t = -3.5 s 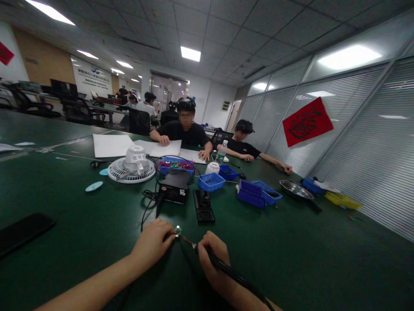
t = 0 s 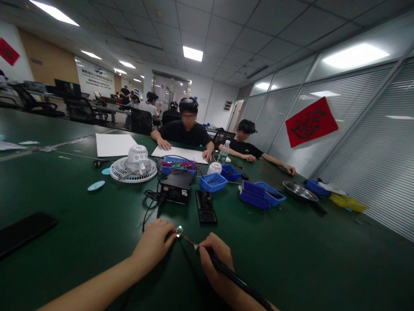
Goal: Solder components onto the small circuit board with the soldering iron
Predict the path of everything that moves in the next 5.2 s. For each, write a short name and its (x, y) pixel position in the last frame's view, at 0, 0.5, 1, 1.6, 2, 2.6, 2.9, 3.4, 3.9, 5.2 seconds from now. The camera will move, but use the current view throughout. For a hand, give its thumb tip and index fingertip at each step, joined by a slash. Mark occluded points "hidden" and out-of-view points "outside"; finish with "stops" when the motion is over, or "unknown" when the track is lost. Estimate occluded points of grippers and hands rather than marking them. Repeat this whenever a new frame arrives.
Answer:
black soldering iron: (218, 263) (218, 263) (219, 256) (220, 257) (220, 258) (219, 259) (219, 258) (219, 258) (220, 258) (220, 254)

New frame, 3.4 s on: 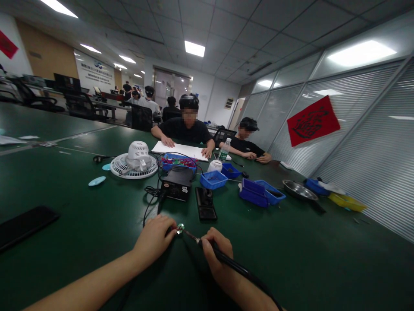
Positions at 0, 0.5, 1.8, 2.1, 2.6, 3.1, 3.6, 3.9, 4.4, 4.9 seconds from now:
right hand: (205, 239)/(205, 250) (205, 239)/(205, 251) (205, 236)/(205, 247) (208, 235)/(207, 246) (205, 236)/(204, 247) (205, 236)/(205, 246) (206, 234)/(200, 240) stops

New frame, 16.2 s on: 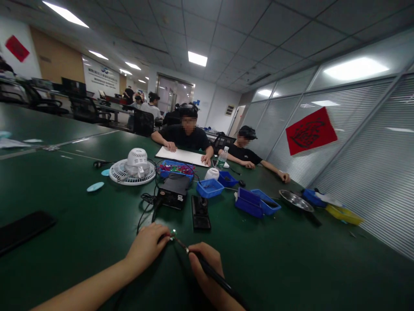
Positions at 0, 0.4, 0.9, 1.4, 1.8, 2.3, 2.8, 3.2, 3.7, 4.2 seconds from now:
black soldering iron: (207, 267) (206, 267) (199, 273) (200, 271) (202, 272) (201, 273) (202, 273) (202, 273) (204, 269) (203, 269)

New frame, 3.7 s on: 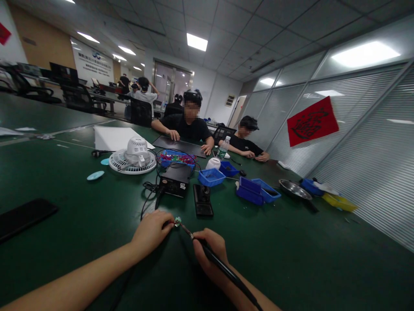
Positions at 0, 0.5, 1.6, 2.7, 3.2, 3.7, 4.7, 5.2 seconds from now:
black soldering iron: (209, 252) (208, 251) (209, 251) (214, 241) (215, 236) (217, 232) (217, 236) (218, 237)
right hand: (196, 241)/(191, 240) (196, 240)/(191, 241) (196, 240)/(191, 242) (198, 231)/(195, 236) (197, 229)/(199, 230) (200, 226)/(201, 226) (200, 228)/(201, 234) (200, 228)/(202, 235)

